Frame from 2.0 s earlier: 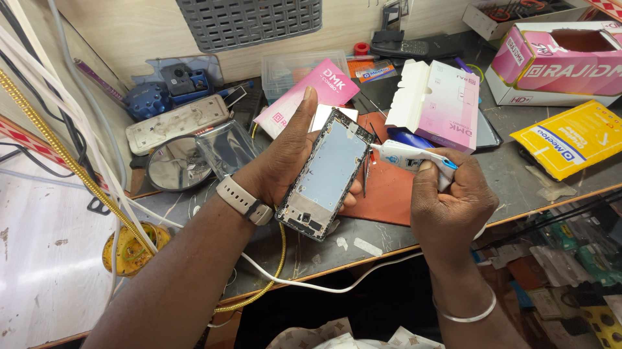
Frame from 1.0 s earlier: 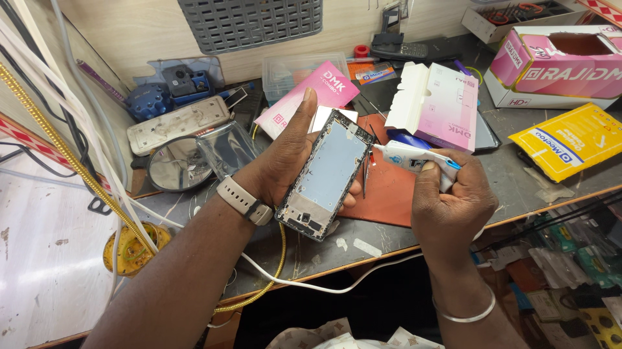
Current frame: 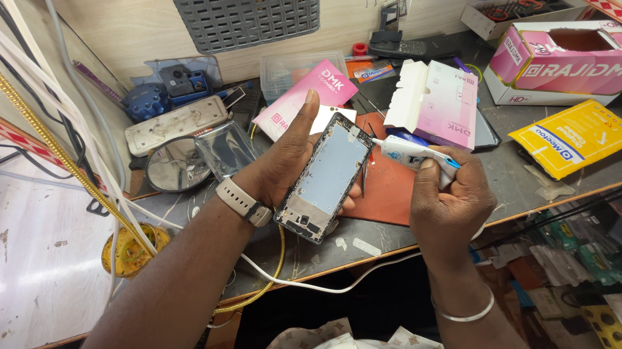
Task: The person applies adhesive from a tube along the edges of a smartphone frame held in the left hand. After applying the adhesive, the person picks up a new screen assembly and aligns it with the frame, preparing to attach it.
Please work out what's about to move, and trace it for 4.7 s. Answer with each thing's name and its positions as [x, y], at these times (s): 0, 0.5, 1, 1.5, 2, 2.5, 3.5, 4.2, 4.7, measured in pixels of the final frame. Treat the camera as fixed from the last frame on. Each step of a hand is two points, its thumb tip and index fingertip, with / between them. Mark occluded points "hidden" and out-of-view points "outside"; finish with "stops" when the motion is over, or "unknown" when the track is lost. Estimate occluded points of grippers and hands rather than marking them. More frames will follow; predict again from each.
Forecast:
white and blue adhesive tube: [417, 155] [413, 157] [412, 157] [419, 149] [396, 154] [375, 165] [320, 214] [319, 219] [319, 222]
small piece of translucent tape: [353, 134] [355, 136] [355, 136] [358, 141] [359, 143] [360, 144] [346, 139] stops
left hand: [308, 91]/[369, 146] [311, 94]/[367, 148] [310, 94]/[366, 151] [318, 99]/[366, 155] [325, 105]/[369, 167] [316, 99]/[370, 163] [298, 97]/[354, 152] [302, 99]/[355, 152] [302, 94]/[357, 152]
right hand: [429, 158]/[431, 154] [426, 160]/[426, 155] [425, 159]/[427, 155] [430, 157]/[434, 151] [409, 159]/[416, 148] [390, 170]/[395, 159] [340, 210]/[337, 201] [335, 216]/[334, 208] [335, 217]/[335, 210]

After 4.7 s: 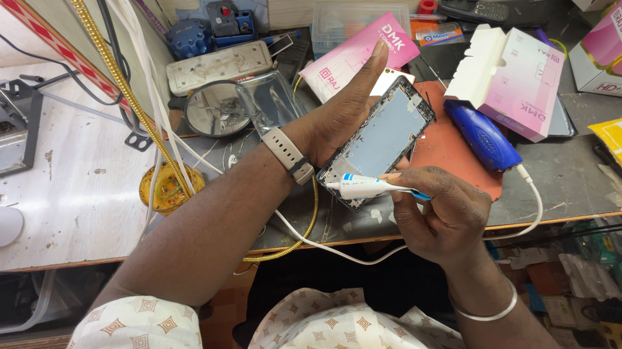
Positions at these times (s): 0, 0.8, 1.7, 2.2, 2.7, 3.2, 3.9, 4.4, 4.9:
smartphone frame: [376, 143] [376, 141] [375, 140] [376, 139] [375, 139] [374, 139] [374, 139] [373, 139] [371, 128]
white and blue adhesive tube: [374, 187] [388, 189] [398, 193] [403, 195] [408, 198] [411, 200] [416, 200] [419, 195] [463, 165]
small piece of translucent tape: [414, 102] [415, 100] [413, 99] [413, 97] [413, 97] [412, 97] [410, 97] [410, 97] [401, 79]
left hand: [379, 42]/[420, 120] [375, 37]/[422, 119] [373, 36]/[419, 117] [373, 34]/[421, 117] [372, 36]/[415, 117] [372, 36]/[415, 115] [373, 35]/[415, 116] [373, 33]/[417, 117] [356, 28]/[411, 98]
right hand: [392, 184]/[395, 177] [400, 184]/[402, 179] [408, 184]/[410, 183] [415, 187]/[416, 183] [420, 189]/[417, 185] [422, 191]/[419, 187] [425, 192]/[422, 187] [432, 189]/[427, 184] [475, 161]/[482, 158]

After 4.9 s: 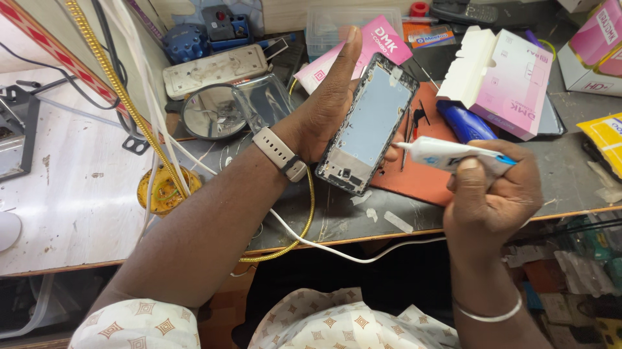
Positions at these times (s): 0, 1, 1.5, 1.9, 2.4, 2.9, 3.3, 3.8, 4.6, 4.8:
smartphone frame: [367, 124] [372, 108] [375, 116] [373, 121] [372, 121] [371, 121] [369, 121] [368, 121] [370, 139] [370, 137]
white and blue adhesive tube: [454, 155] [464, 129] stops
small piece of translucent tape: [396, 76] [390, 49] [401, 60] [403, 63] [402, 64] [402, 65] [399, 67] [398, 66] [397, 74] [398, 74]
left hand: [350, 24]/[406, 95] [335, 21]/[406, 74] [358, 35]/[412, 81] [363, 37]/[414, 86] [364, 34]/[416, 95] [362, 33]/[414, 85] [357, 34]/[411, 87] [355, 30]/[408, 91] [387, 58]/[401, 129] [380, 51]/[401, 116]
right hand: [470, 156]/[477, 152] [433, 68]/[453, 40] [394, 77]/[418, 48] [400, 73]/[421, 60] [399, 73]/[420, 58] [401, 77]/[419, 61] [400, 82]/[418, 61] [399, 85]/[406, 64] [399, 88]/[407, 89] [406, 82]/[410, 72]

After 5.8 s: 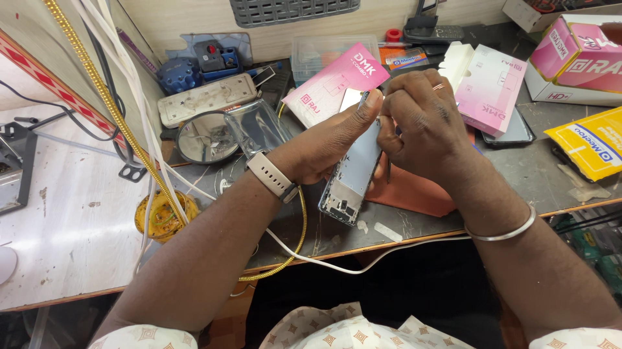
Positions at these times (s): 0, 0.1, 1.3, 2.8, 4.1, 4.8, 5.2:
smartphone frame: [354, 160] [353, 161] [356, 160] [368, 155] [372, 153] [371, 159] [371, 159]
small piece of translucent tape: [382, 99] [383, 98] [381, 101] [428, 70] [449, 73] [424, 72] [423, 74]
left hand: [374, 91]/[392, 119] [370, 90]/[391, 133] [365, 88]/[392, 136] [361, 82]/[403, 138] [351, 82]/[407, 134] [368, 97]/[404, 141] [368, 97]/[403, 144]
right hand: [386, 116]/[391, 114] [390, 114]/[394, 110] [384, 108]/[391, 104] [439, 65]/[436, 69] [436, 79]/[443, 73] [411, 114]/[420, 67] [409, 113]/[418, 68]

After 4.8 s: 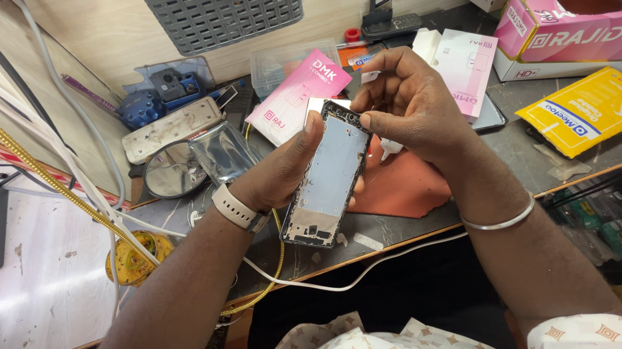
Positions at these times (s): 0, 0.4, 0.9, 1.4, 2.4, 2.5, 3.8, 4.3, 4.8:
smartphone frame: [327, 174] [327, 174] [324, 163] [325, 155] [332, 156] [333, 156] [343, 164] [339, 163] [306, 140]
small piece of translucent tape: [369, 77] [368, 78] [386, 57] [374, 77] hidden hidden [360, 68] [370, 55] [414, 51]
left hand: [309, 114]/[362, 149] [309, 114]/[362, 152] [329, 125]/[358, 135] [351, 140]/[358, 110] [356, 148]/[354, 109] [358, 149]/[355, 107] [370, 171]/[369, 139] [337, 148]/[368, 119] [226, 78]/[327, 81]
right hand: [364, 121]/[365, 71] [361, 120]/[364, 72] [376, 92]/[383, 53] [357, 121]/[380, 72] [345, 139]/[371, 87] [348, 135]/[369, 86] [374, 125]/[357, 64] [399, 101]/[370, 56] [421, 53]/[420, 50]

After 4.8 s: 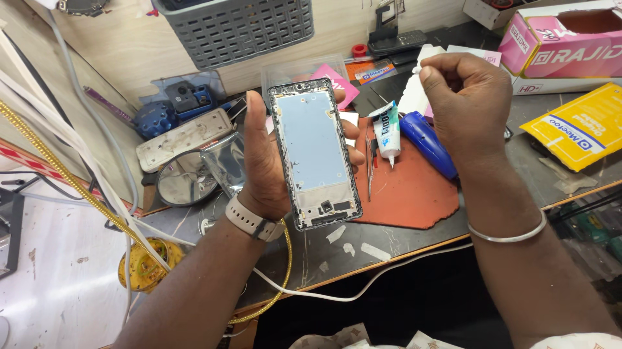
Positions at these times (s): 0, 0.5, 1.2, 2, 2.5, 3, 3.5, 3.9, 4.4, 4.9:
smartphone frame: [315, 154] [313, 157] [314, 159] [317, 161] [319, 161] [319, 162] [320, 163] [322, 163] [327, 166] [330, 168]
white and blue adhesive tube: [387, 132] [387, 132] [387, 132] [387, 132] [392, 123] [415, 78] [418, 63] [430, 55] [393, 91] [379, 102]
small piece of translucent tape: [418, 70] [417, 80] [407, 77] hidden hidden [437, 57] [462, 41] [434, 71] [400, 108] [387, 118]
left hand: [241, 96]/[335, 98] [241, 98]/[341, 102] [248, 99]/[344, 105] [253, 103]/[347, 109] [255, 103]/[347, 110] [258, 101]/[351, 105] [263, 107]/[350, 109] [272, 106]/[351, 110] [291, 108]/[350, 117] [302, 111]/[351, 123]
right hand: [425, 71]/[424, 69] [421, 79]/[415, 72] [412, 79]/[418, 85] [382, 120]/[404, 90] [405, 93]/[412, 84] [443, 76]/[437, 55] [462, 50]/[437, 58] [435, 63]/[447, 41] [400, 92]/[406, 77] [389, 103]/[390, 86]

